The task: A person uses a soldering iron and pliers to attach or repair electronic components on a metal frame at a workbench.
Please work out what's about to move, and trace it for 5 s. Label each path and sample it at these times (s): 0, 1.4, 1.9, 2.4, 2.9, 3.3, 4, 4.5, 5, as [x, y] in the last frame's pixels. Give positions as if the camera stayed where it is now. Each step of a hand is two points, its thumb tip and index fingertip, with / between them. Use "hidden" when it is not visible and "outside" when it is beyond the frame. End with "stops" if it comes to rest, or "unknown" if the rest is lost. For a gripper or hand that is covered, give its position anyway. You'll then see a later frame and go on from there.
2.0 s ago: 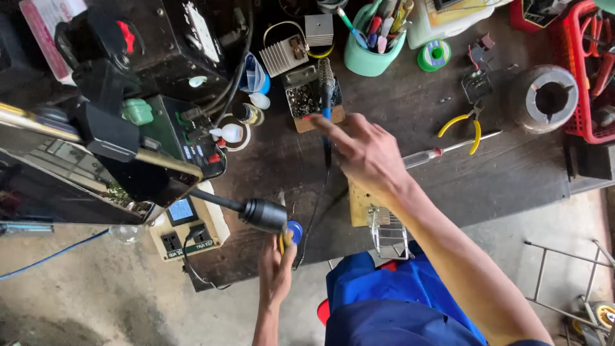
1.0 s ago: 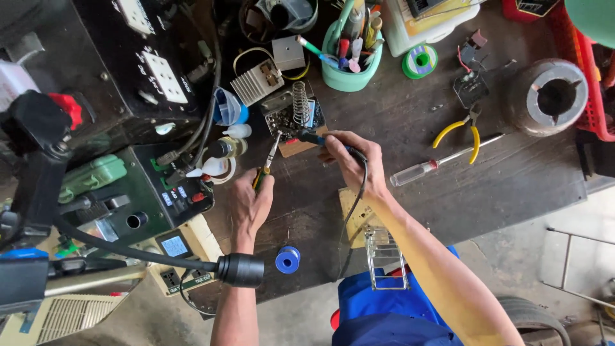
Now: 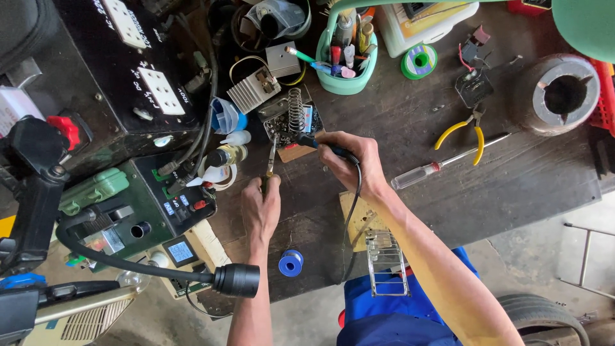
blue and black soldering iron: [325, 146] [337, 158] [374, 175] [385, 183] [387, 206] [388, 216] [407, 200] [362, 174] [324, 155]
long-nose pliers with green and yellow handles: [268, 173] [262, 167] [265, 162] [313, 230] [350, 264] [348, 272] [328, 262] [264, 185] [257, 169]
left hand: [274, 179]/[276, 192] [272, 175]/[265, 187] [269, 169]/[261, 183] [317, 244]/[324, 241] [355, 277]/[363, 283] [348, 286]/[359, 278] [328, 277]/[322, 272] [277, 189]/[250, 180] [250, 171]/[240, 165]
right hand: [319, 148]/[315, 141] [341, 161]/[334, 154] [381, 180]/[372, 173] [380, 210]/[380, 204] [381, 230]/[397, 232] [389, 240]/[401, 236] [400, 236]/[407, 223] [372, 186]/[361, 166] [330, 158]/[321, 149]

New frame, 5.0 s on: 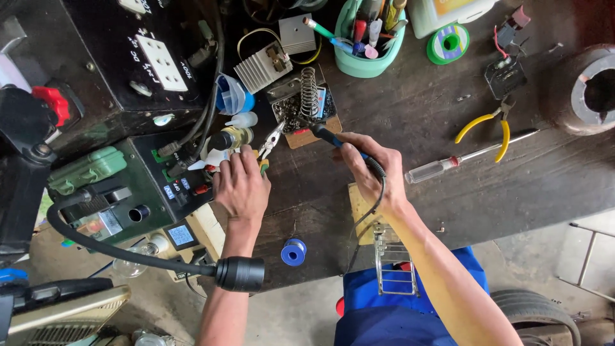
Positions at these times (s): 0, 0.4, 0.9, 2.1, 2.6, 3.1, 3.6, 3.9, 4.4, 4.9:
blue and black soldering iron: [338, 143] [335, 143] [336, 140] [358, 149] [405, 205] [378, 226] outside outside outside outside
long-nose pliers with green and yellow handles: [263, 154] [264, 153] [264, 150] [265, 161] [286, 213] [299, 264] [344, 340] [401, 340] [403, 326] [410, 328]
left hand: [256, 155]/[245, 149] [252, 150]/[247, 145] [251, 149]/[246, 146] [259, 166]/[247, 155] [294, 215]/[280, 208] [309, 263]/[297, 260] [356, 338]/[346, 327] [411, 340]/[405, 334] [415, 326]/[408, 321] [424, 331]/[419, 325]
right hand: [345, 148]/[334, 137] [337, 143]/[328, 134] [338, 140]/[329, 133] [366, 151]/[351, 140] [443, 217]/[418, 202] [427, 269]/[400, 238] outside outside outside outside

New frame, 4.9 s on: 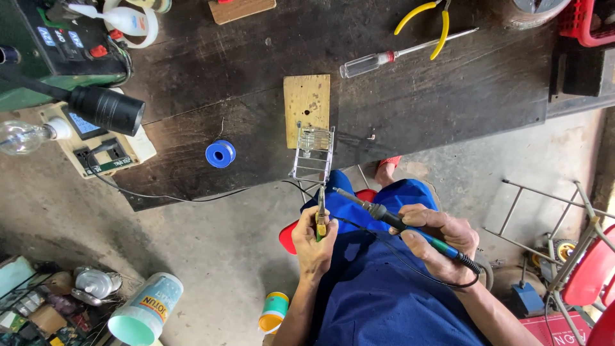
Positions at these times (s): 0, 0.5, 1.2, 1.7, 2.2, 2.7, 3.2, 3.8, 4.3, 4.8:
blue and black soldering iron: [404, 226] [404, 225] [398, 220] [395, 216] [396, 210] stops
right hand: [406, 235]/[406, 222] [396, 232]/[401, 221] [390, 227]/[395, 216] [390, 225]/[396, 214] [399, 214]/[396, 206] [397, 210]/[394, 204] [397, 210]/[395, 202] [393, 210]/[391, 203] stops

